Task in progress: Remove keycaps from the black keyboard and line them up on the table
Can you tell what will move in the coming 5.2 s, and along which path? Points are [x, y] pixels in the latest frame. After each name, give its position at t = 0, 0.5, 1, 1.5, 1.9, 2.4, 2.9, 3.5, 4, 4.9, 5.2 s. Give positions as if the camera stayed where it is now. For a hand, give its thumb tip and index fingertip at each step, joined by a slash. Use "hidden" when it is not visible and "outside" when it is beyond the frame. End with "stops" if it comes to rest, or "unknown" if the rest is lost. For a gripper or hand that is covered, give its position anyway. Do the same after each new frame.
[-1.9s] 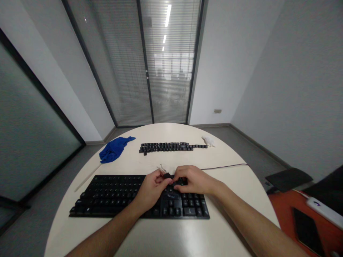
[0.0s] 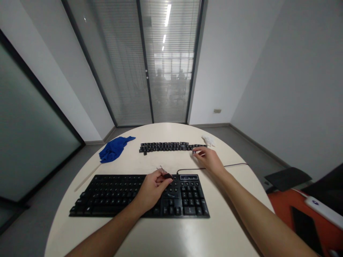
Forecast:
black keyboard: [141, 196] [141, 196] [141, 196] [141, 196] [141, 196] [141, 196] [141, 196] [141, 196] [140, 197] [135, 199] [135, 198]
black binder clip: [167, 176] [167, 176] [168, 177] [167, 176] [167, 176] [167, 177] [167, 177] [168, 179] [170, 180] [173, 179] [174, 185]
left hand: [172, 179]/[171, 178] [173, 180]/[172, 179] [173, 180]/[172, 179] [173, 181]/[172, 180] [173, 180]/[172, 180] [173, 180]/[172, 179] [172, 181]/[171, 180] [173, 182]/[173, 181] [175, 183]/[175, 183] [176, 183]/[177, 185] [179, 189]/[180, 190]
right hand: [194, 154]/[193, 151] [199, 151]/[198, 149] [199, 153]/[199, 152] [198, 152]/[197, 152] [198, 153]/[195, 153] [197, 152]/[194, 153] [197, 153]/[194, 153] [195, 158]/[195, 161] [191, 182]/[190, 180] [187, 183]/[185, 180] [187, 183]/[185, 179]

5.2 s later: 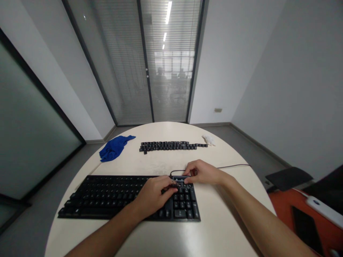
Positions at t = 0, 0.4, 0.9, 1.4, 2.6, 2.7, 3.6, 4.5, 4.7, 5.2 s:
black binder clip: [172, 185] [171, 179] [171, 179] [165, 173] [166, 174] [166, 174] [165, 176] [168, 183] [169, 185] [171, 188]
black keycap: hidden hidden hidden hidden [173, 175] [173, 175] [173, 175] hidden hidden [179, 170]
left hand: [177, 189]/[178, 190] [174, 183]/[175, 185] [174, 182]/[176, 185] [171, 177]/[171, 178] [171, 176]/[173, 176] [172, 176]/[173, 176] [171, 177]/[173, 178] [173, 183]/[178, 182] [172, 185]/[179, 183] [169, 187]/[180, 186]
right hand: [185, 182]/[183, 179] [182, 188]/[178, 183] [177, 196]/[176, 190] [176, 186]/[174, 183] [174, 179]/[169, 177] [174, 180]/[169, 178] [176, 178]/[169, 176] [176, 179]/[172, 177] [176, 181]/[172, 179] [179, 172]/[177, 169]

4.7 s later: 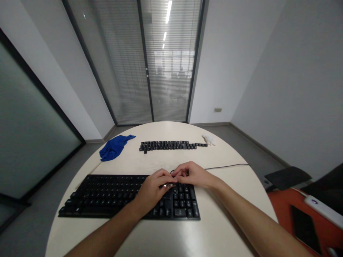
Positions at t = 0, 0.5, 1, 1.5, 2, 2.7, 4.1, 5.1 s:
black binder clip: [168, 185] [171, 188] [170, 188] [169, 186] [167, 183] [166, 183] [171, 177] [172, 177]
black keycap: hidden [179, 169] [190, 161] [200, 155] [200, 148] stops
right hand: [176, 181]/[171, 178] [178, 171]/[177, 169] [192, 164]/[188, 161] [201, 157]/[197, 154] [202, 150]/[199, 146] [200, 149]/[197, 145] [187, 182]/[184, 178] [180, 193]/[176, 186]

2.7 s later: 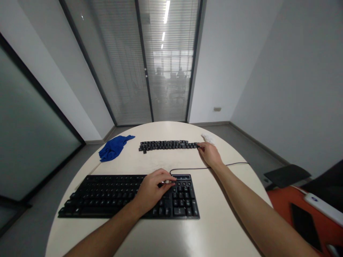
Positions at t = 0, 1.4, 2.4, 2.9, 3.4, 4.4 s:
black binder clip: [167, 183] [171, 176] [172, 177] [166, 172] [166, 172] [179, 193]
left hand: [173, 183]/[177, 181] [173, 181]/[174, 181] [175, 180]/[173, 184] [172, 175]/[170, 176] [171, 174]/[172, 174] [175, 187]/[182, 187]
right hand: [200, 148]/[196, 145] [187, 181]/[184, 177] [180, 192]/[176, 186] [179, 185]/[175, 181] [175, 180]/[171, 176] [178, 178]/[173, 174]

